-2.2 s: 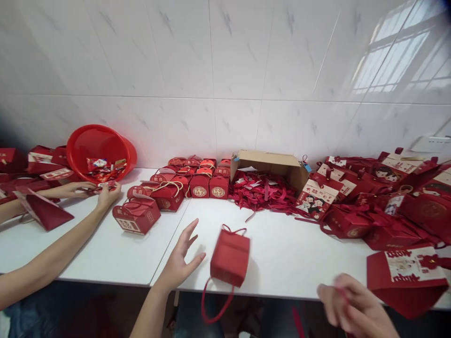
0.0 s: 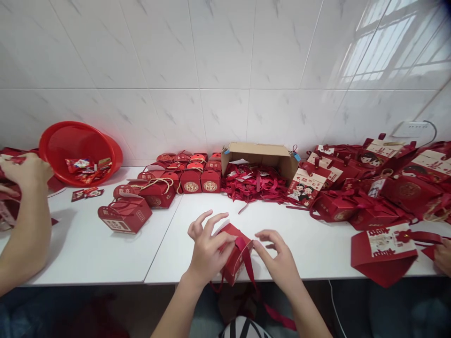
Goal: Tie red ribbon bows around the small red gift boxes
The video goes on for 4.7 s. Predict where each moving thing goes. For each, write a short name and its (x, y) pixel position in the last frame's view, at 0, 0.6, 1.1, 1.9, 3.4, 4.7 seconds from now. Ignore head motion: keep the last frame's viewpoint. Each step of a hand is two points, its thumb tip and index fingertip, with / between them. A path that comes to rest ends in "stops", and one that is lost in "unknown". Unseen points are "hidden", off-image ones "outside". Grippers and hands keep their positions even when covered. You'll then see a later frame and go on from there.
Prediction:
long red satin ribbon: (248, 265) (249, 245) (259, 282) (244, 253) (243, 246) (243, 224)
left hand: (232, 235)/(234, 243) (218, 232)/(215, 221) (212, 232)/(208, 225) (212, 231)/(207, 226) (213, 261)/(209, 232) (218, 245)/(213, 233)
right hand: (253, 242)/(252, 240) (269, 217)/(267, 222) (251, 210)/(252, 217) (228, 229)/(232, 236) (217, 221)/(215, 221) (256, 221)/(250, 228)

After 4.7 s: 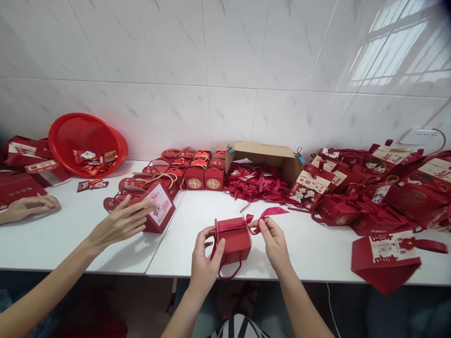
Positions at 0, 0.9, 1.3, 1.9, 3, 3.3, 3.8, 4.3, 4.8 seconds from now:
long red satin ribbon: (247, 223) (242, 230) (233, 228) (232, 229) (231, 227) (230, 228) (231, 205) (235, 192) (228, 200)
left hand: (220, 241)/(216, 230) (221, 237)/(218, 239) (190, 235)/(181, 250) (170, 261)/(166, 267) (219, 180)/(214, 176) (220, 183)/(214, 177) (225, 185)/(222, 178) (234, 197)/(230, 178) (224, 192)/(229, 187)
right hand: (260, 220)/(253, 227) (254, 226)/(247, 233) (283, 220)/(281, 219) (284, 222)/(286, 224) (250, 183)/(248, 182) (251, 183)/(249, 183) (246, 183)/(244, 179) (241, 190)/(234, 196) (243, 202)/(230, 203)

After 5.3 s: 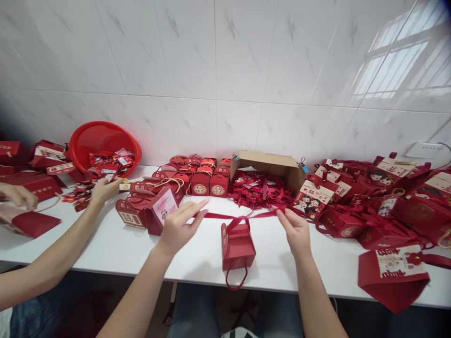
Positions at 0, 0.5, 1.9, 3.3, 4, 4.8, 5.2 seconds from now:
small red gift box with cord handle: (238, 247) (238, 247) (238, 248) (236, 254) stops
long red satin ribbon: (238, 219) (237, 236) (240, 239) (233, 234) (238, 235) stops
left hand: (204, 217)/(206, 204) (204, 235)/(204, 229) (229, 242)/(222, 231) (227, 237)/(227, 239) (233, 231)/(232, 233) (231, 235)/(232, 235) (229, 234)/(234, 231)
right hand: (277, 215)/(273, 212) (272, 226)/(274, 216) (260, 236)/(264, 245) (239, 233)/(233, 231) (237, 230)/(238, 237) (236, 237)/(235, 233) (235, 237)/(234, 241)

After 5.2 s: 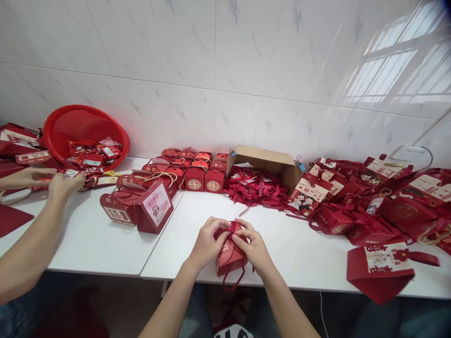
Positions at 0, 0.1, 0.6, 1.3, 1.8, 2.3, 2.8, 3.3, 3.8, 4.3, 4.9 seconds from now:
small red gift box with cord handle: (230, 253) (230, 254) (227, 257) (227, 263) (226, 267) (226, 265) (226, 265) (227, 263) stops
long red satin ribbon: (233, 230) (233, 229) (234, 240) (230, 248) (226, 251) (227, 249) (228, 248) (233, 247) stops
left hand: (226, 231)/(230, 228) (226, 231)/(230, 226) (226, 238)/(229, 238) (223, 245)/(230, 245) (221, 243)/(228, 240) (215, 244)/(221, 245) (228, 238)/(224, 242) (229, 239)/(224, 240) (230, 236)/(221, 242) (232, 242)/(214, 245) (233, 246)/(227, 245)
right hand: (232, 235)/(230, 239) (231, 236)/(228, 239) (234, 237)/(228, 240) (242, 243)/(239, 233) (238, 249)/(220, 249) (237, 251)/(219, 254) (237, 252)/(219, 257) (241, 243)/(234, 242) (239, 241)/(242, 239) (242, 238)/(246, 236) (248, 235)/(252, 233)

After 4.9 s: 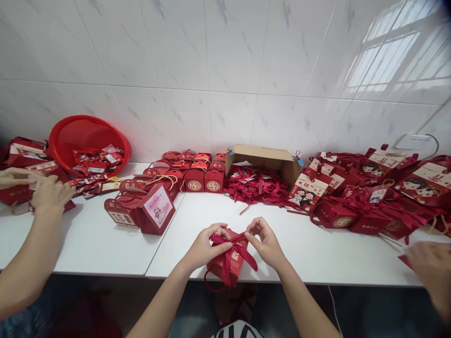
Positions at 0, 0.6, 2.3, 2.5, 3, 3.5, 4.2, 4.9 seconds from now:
small red gift box with cord handle: (227, 258) (228, 259) (355, 240) (355, 230) (352, 233) stops
long red satin ribbon: (231, 244) (234, 244) (361, 233) (362, 222) (358, 222) stops
red and cream gift box with cartoon couple: (172, 206) (172, 206) (172, 206) (172, 206) (172, 206) (171, 213) (231, 283) (223, 282)
left hand: (232, 244)/(226, 243) (232, 243)/(213, 247) (214, 251)/(214, 251) (214, 252)/(214, 250) (164, 215)/(123, 212) (164, 212)/(162, 217) (210, 257)/(202, 240) (214, 251)/(215, 252)
right hand: (247, 232)/(251, 231) (243, 235)/(245, 240) (344, 249)/(393, 248) (343, 240)/(391, 237) (354, 244)/(407, 249) (340, 264)/(339, 254) (249, 252)/(246, 241) (258, 195)/(255, 195)

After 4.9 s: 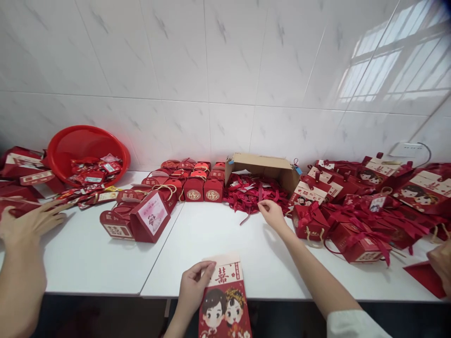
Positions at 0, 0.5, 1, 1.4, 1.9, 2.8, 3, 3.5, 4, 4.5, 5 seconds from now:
red and cream gift box with cartoon couple: (224, 300) (223, 296) (222, 292) (233, 271) (234, 277) (222, 251) stops
short red strap with gold stud: hidden hidden (250, 188) (240, 231) (231, 248) (241, 225) (238, 244) (231, 268) (235, 275) (237, 274) (238, 271)
left hand: (215, 265)/(215, 267) (215, 267)/(217, 271) (212, 265)/(212, 266) (222, 254)/(221, 253) (223, 262)/(224, 262) (212, 242)/(206, 232) (217, 259)/(222, 255) (230, 277)/(233, 278) (235, 281)/(238, 285) (236, 284)/(242, 285) (236, 280)/(242, 283)
right hand: (259, 205)/(256, 205) (260, 184)/(262, 182) (258, 187)/(256, 186) (244, 232)/(236, 232) (238, 248)/(230, 250) (250, 230)/(243, 228) (247, 250)/(240, 244) (238, 277)/(230, 270) (240, 279)/(234, 276) (240, 277)/(238, 277) (242, 277)/(236, 274)

